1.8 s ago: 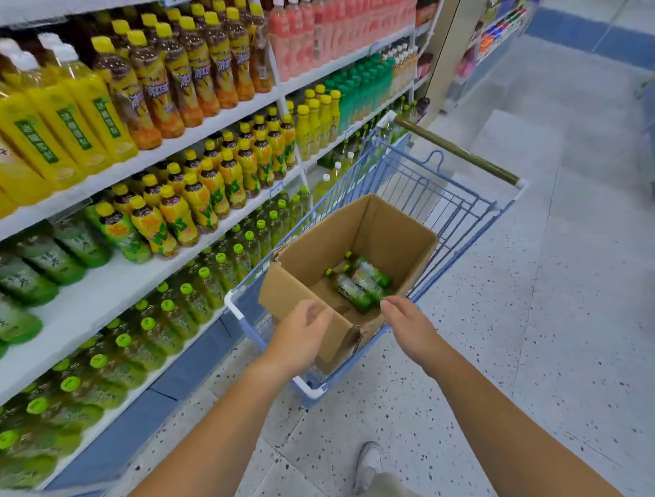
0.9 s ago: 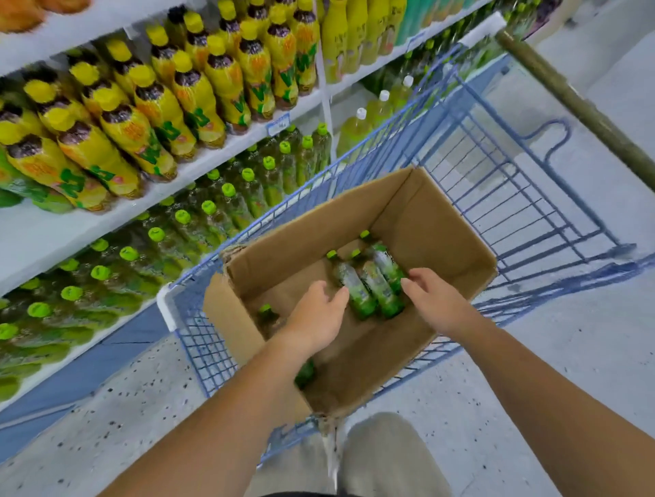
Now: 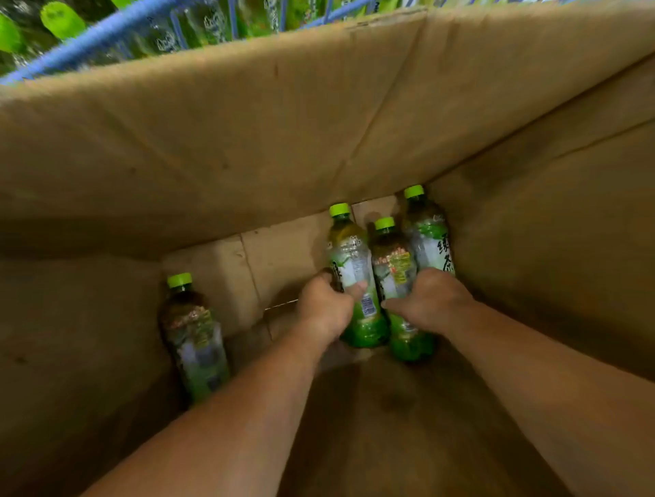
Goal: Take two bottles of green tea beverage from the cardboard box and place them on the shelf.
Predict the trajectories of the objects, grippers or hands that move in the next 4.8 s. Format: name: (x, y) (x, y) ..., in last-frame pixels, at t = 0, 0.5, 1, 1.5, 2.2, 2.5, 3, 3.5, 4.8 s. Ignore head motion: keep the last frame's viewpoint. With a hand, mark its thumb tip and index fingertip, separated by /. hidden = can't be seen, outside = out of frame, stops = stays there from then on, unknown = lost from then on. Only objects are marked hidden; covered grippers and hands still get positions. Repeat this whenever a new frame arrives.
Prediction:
green tea bottle: (355, 277) (335, 286) (333, 314) hidden hidden hidden hidden hidden outside
green tea bottle: (400, 287) (388, 290) (430, 297) hidden hidden hidden hidden hidden outside
left hand: (362, 283)/(347, 283) (347, 303)/(319, 289) (360, 325)/(312, 310) unknown
right hand: (383, 302)/(411, 296) (370, 314)/(380, 297) (410, 334)/(399, 300) unknown

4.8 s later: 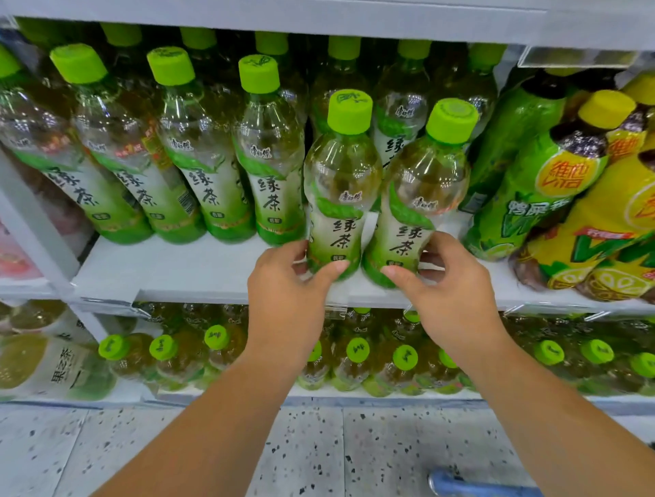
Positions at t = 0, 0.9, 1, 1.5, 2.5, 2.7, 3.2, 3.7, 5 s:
green tea bottle: (340, 195) (338, 164) (339, 161) (337, 163) (333, 177) stops
green tea bottle: (420, 202) (408, 170) (409, 167) (405, 165) (395, 178) stops
left hand: (345, 258)/(313, 243) (343, 227)/(319, 256) (344, 225)/(318, 255) (335, 234)/(312, 238) (331, 252)/(319, 250) (338, 287)/(308, 279) unknown
right hand: (385, 267)/(402, 241) (381, 244)/(394, 213) (381, 242)/(392, 211) (381, 239)/(392, 208) (398, 267)/(408, 244) (435, 310)/(441, 292) unknown

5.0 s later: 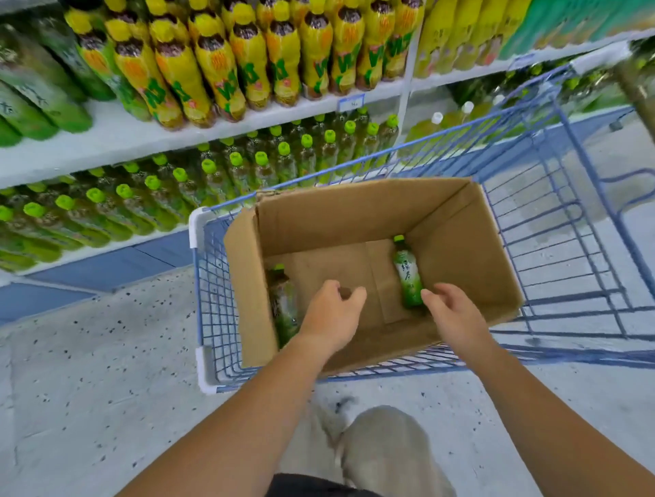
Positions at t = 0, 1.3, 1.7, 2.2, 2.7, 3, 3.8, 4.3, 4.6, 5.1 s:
green tea bottle: (407, 273) (380, 279) (380, 260) (383, 258) (314, 256) (87, 336) outside (4, 92) (45, 98) (71, 102)
green tea bottle: (283, 305) (336, 299) (339, 280) (304, 277) (181, 289) outside outside outside outside outside
left hand: (361, 280)/(339, 278) (347, 296)/(334, 295) (355, 276)/(333, 278) (335, 290)/(315, 271) (223, 306)/(166, 279) outside outside outside unknown
right hand: (422, 286)/(431, 283) (370, 291)/(379, 284) (374, 275)/(375, 272) (367, 279)/(373, 263) (287, 284)/(295, 248) (66, 367)/(87, 299) outside outside/(12, 82) (46, 116)/(44, 95) (69, 124)/(78, 105)

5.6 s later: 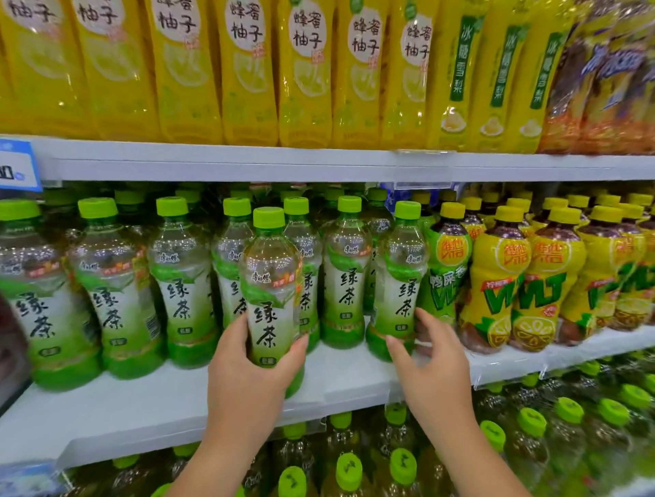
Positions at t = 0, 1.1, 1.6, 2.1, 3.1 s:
green tea bottle: (398, 283) (390, 270) stops
green tea bottle: (273, 302) (272, 302) (263, 309) (15, 337) (4, 332)
left hand: (304, 341)/(283, 318) (308, 339)/(284, 327) (286, 348)/(266, 314) (37, 386)/(13, 334) (31, 396)/outside
right hand: (386, 334)/(412, 306) (385, 312)/(411, 300) (256, 350)/(257, 323) outside/(13, 351) (2, 364)/(14, 341)

